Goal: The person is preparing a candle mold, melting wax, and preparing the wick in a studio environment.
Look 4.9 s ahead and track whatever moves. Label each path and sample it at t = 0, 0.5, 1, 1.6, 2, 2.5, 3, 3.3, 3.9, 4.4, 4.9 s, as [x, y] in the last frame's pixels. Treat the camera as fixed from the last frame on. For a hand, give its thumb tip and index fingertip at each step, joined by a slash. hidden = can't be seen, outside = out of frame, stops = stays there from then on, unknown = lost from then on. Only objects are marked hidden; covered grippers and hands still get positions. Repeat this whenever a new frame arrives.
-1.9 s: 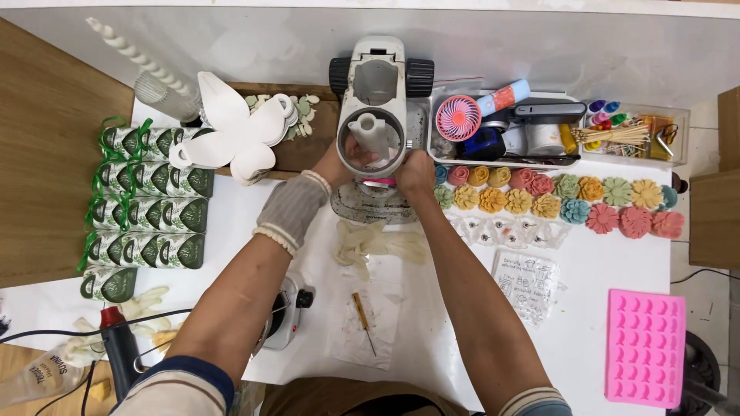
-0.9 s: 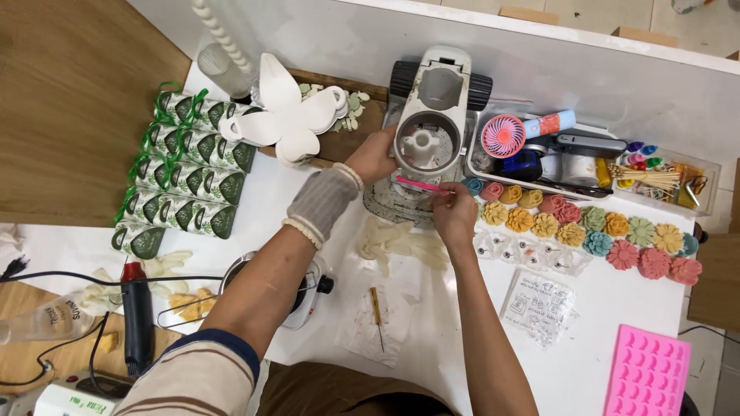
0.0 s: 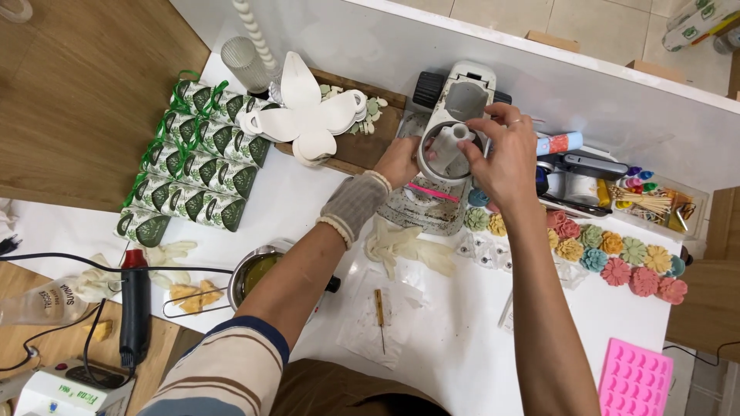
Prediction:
translucent tube candle mold with pink band: [445, 150] [451, 153] [443, 155] [451, 171] stops
steel wax melting pot: [261, 277] [261, 277] [261, 277] [261, 277] [261, 277] [261, 277] [269, 285] [269, 287] [270, 289] [275, 285] [308, 276]
long gold spoon: hidden hidden hidden [304, 269] [303, 280] [314, 261] [314, 261] [314, 261] [314, 261] [314, 261] [350, 247]
left hand: [437, 156]/[431, 150] [442, 158]/[434, 153] [419, 160]/[425, 143] [167, 312]/[164, 294] [220, 315]/[204, 269] [228, 308]/[221, 276] [227, 306]/[221, 280] [227, 307]/[221, 282] [229, 309]/[222, 289] [236, 312]/[218, 307] [256, 295]/[236, 286]
right hand: [462, 145]/[471, 124] [467, 144]/[473, 127] [476, 152]/[482, 126] [354, 284]/[361, 264] [312, 269]/[317, 264] [366, 279]/[364, 256] [349, 273]/[346, 290] [348, 272]/[341, 293] [352, 285]/[349, 271] [345, 281]/[348, 275] [376, 246]/[380, 227]

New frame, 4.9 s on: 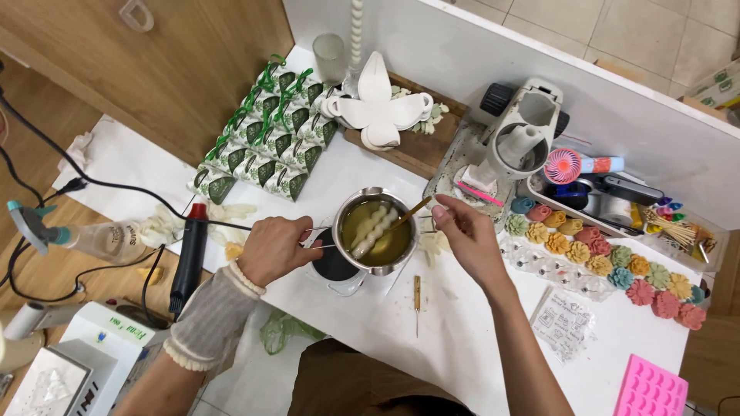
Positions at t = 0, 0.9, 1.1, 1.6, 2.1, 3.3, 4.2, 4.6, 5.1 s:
steel wax melting pot: [375, 231] [544, 90] [534, 71] [523, 81] [500, 77] [522, 85] [519, 74] [511, 71] [505, 71]
long gold spoon: [412, 211] [605, 80] [612, 82] [613, 104] [605, 138] [618, 107] [616, 137] [612, 131] [599, 131]
left hand: [319, 249]/[302, 239] [453, 110]/[437, 96] [448, 97]/[427, 85] [441, 103]/[422, 94] [422, 105]/[400, 97] [445, 109]/[423, 101] [443, 100]/[423, 90] [435, 96]/[415, 90] [428, 96]/[409, 92]
right hand: [436, 212]/[436, 200] [623, 66]/[612, 69] [648, 70]/[629, 77] [672, 99]/[653, 102] [649, 137]/[635, 139] [674, 110]/[655, 112] [664, 137]/[650, 140] [654, 133]/[638, 134] [629, 141]/[619, 140]

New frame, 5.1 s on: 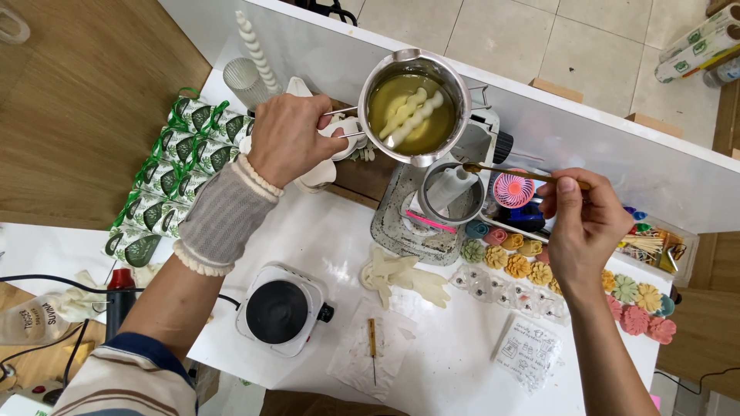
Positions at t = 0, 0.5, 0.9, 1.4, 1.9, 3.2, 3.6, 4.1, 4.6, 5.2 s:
steel wax melting pot: [413, 109] [415, 111] [429, 116] [468, 115] [480, 108] [482, 115] stops
long gold spoon: [526, 173] [533, 171] [563, 156] [541, 150] [542, 148] [533, 155] stops
left hand: [340, 134]/[317, 132] [345, 139]/[317, 135] [353, 141]/[332, 134] [387, 135]/[366, 128] [398, 125]/[381, 118] stops
right hand: [565, 177]/[555, 174] [584, 172]/[572, 170] [635, 161]/[614, 165] [599, 145]/[583, 147] [598, 144]/[583, 146] [588, 153]/[573, 152] [582, 154]/[567, 151] [584, 154]/[568, 151] [583, 153]/[566, 151] [578, 157]/[561, 154]

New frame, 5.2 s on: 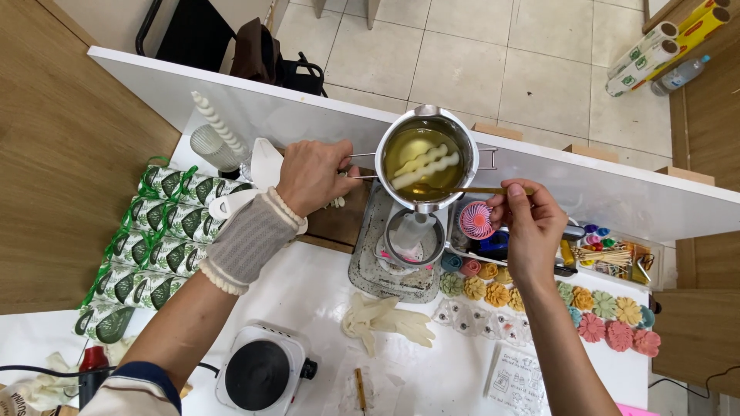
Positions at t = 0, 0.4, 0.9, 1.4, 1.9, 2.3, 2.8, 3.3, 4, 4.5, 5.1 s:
steel wax melting pot: [427, 158] [426, 160] [427, 159] [427, 157] [426, 156] [427, 157] [427, 156] [426, 155] [425, 156] [417, 157] [299, 245]
long gold spoon: [474, 190] [474, 193] [472, 194] [472, 194] [473, 193] [473, 194] [473, 192] [472, 192] [470, 190] [472, 186] [364, 245]
left hand: [355, 172]/[339, 169] [353, 171]/[340, 167] [354, 170]/[339, 166] [353, 167]/[339, 164] [353, 166]/[337, 163] [353, 165]/[336, 163] [353, 165]/[337, 163] [352, 164]/[337, 162] [352, 165]/[337, 164] [346, 172]/[324, 169] [227, 295]/[187, 301]
right hand: [515, 186]/[502, 184] [512, 187]/[499, 185] [512, 187]/[500, 186] [512, 187]/[500, 184] [513, 187]/[499, 185] [512, 187]/[499, 185] [511, 186]/[499, 184] [511, 186]/[498, 183] [509, 184]/[497, 182] [510, 180]/[497, 176] [504, 233]/[477, 227]

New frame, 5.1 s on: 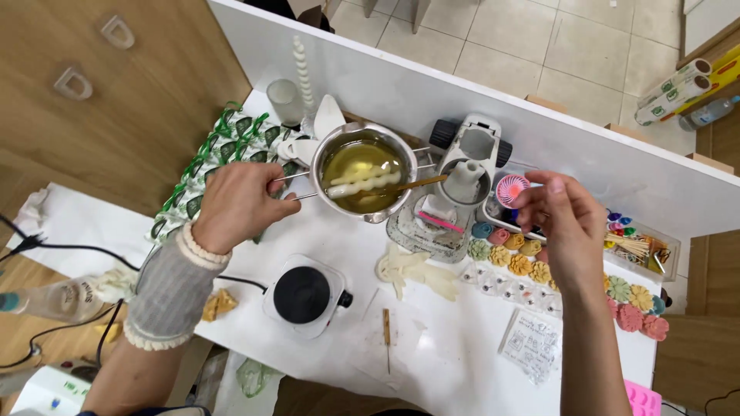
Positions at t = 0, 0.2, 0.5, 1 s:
steel wax melting pot: [363, 171] [320, 226] [311, 271] [314, 277]
long gold spoon: [417, 184] [373, 226] [350, 271] [348, 281]
left hand: [295, 203]/[264, 199] [264, 264]/[235, 263] [265, 310]/[242, 314] [273, 311]/[253, 315]
right hand: [555, 179]/[527, 177] [554, 231]/[524, 229] [520, 277]/[495, 277] [486, 297]/[467, 297]

